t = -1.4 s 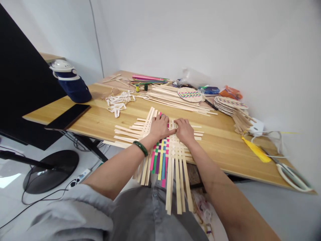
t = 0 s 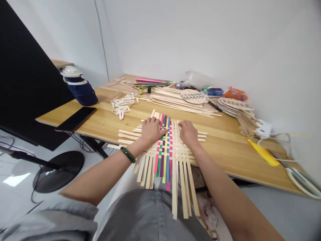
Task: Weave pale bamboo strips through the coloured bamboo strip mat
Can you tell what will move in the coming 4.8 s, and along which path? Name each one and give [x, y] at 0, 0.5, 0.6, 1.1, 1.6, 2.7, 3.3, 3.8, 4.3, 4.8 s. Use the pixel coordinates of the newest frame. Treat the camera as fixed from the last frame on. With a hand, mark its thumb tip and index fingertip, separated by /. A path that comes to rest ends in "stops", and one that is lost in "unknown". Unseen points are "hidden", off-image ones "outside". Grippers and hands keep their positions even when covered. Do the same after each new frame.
left hand: [168, 129]/[161, 123] [170, 125]/[165, 120] [170, 126]/[165, 121] [173, 127]/[165, 121] [172, 127]/[165, 121] [167, 126]/[157, 121] [174, 129]/[173, 122] [173, 124]/[172, 122] stops

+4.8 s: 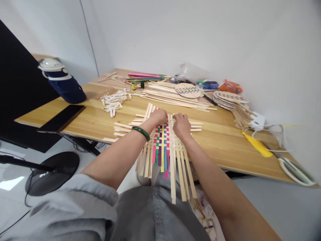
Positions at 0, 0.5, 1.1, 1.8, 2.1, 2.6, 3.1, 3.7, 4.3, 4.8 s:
left hand: [166, 121]/[167, 120] [166, 122]/[167, 121] [177, 125]/[174, 122] [180, 126]/[175, 118] [180, 126]/[177, 118] [161, 123]/[156, 118] [164, 124]/[154, 118] [164, 125]/[154, 118] [167, 124]/[162, 118] [175, 125]/[165, 118]
right hand: [177, 122]/[172, 118] [177, 122]/[171, 118] [186, 120]/[182, 116] [183, 123]/[176, 119] stops

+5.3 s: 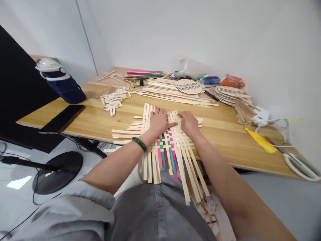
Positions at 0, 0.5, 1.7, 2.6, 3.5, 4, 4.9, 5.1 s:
woven bamboo mat with coloured strips: [165, 135] [164, 135] [165, 136] [164, 132] [164, 123] [164, 122] [164, 119] [163, 120]
left hand: [177, 122]/[166, 116] [161, 121]/[156, 113] [158, 125]/[150, 119] [159, 135]/[158, 122] [170, 121]/[168, 112] [170, 121]/[167, 111] [147, 101]/[153, 102] [150, 104]/[154, 106]
right hand: [184, 120]/[177, 116] [184, 120]/[177, 115] [184, 120]/[177, 116] [183, 117]/[178, 115] [182, 111]/[177, 108] stops

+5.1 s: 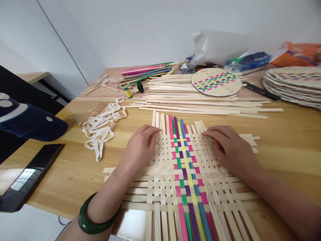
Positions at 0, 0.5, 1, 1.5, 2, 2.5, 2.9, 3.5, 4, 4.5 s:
woven bamboo mat with coloured strips: [183, 161] [183, 162] [183, 164] [183, 163] [184, 165] [185, 166] [184, 166] [185, 167] [184, 173] [186, 175]
left hand: [155, 134]/[162, 133] [172, 145]/[162, 137] [184, 150]/[164, 139] [184, 149]/[165, 140] [181, 148]/[163, 139] [205, 155]/[193, 138] [207, 152]/[194, 136] [199, 148]/[188, 131] [159, 179]/[142, 153] [157, 176]/[142, 153]
right hand: [214, 140]/[203, 135] [213, 140]/[202, 133] [213, 139]/[203, 135] [214, 139]/[206, 138] [216, 139]/[206, 135] [215, 140]/[205, 136] [213, 140]/[204, 136] [214, 139]/[205, 134] [218, 143]/[208, 137] [227, 140]/[213, 135]

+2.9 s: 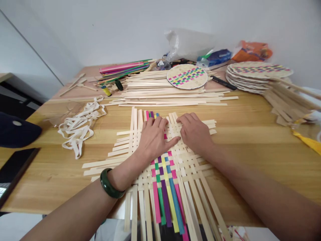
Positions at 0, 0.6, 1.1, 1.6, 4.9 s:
woven bamboo mat with coloured strips: [161, 152] [161, 152] [160, 157] [160, 158] [168, 145]
left hand: [179, 137]/[168, 125] [169, 134]/[162, 121] [137, 164]/[121, 145] [135, 162]/[122, 145] unknown
right hand: [184, 127]/[177, 124] [184, 126]/[177, 123] [187, 129]/[179, 124] [191, 125]/[181, 122] [185, 130]/[176, 123]

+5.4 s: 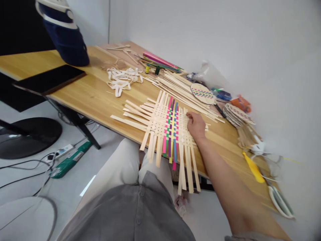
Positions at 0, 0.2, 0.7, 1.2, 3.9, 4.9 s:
right hand: [192, 120]/[187, 115] [192, 120]/[187, 114] [193, 120]/[187, 114] [185, 115]/[178, 111] [194, 116]/[188, 112] [190, 118]/[187, 113]

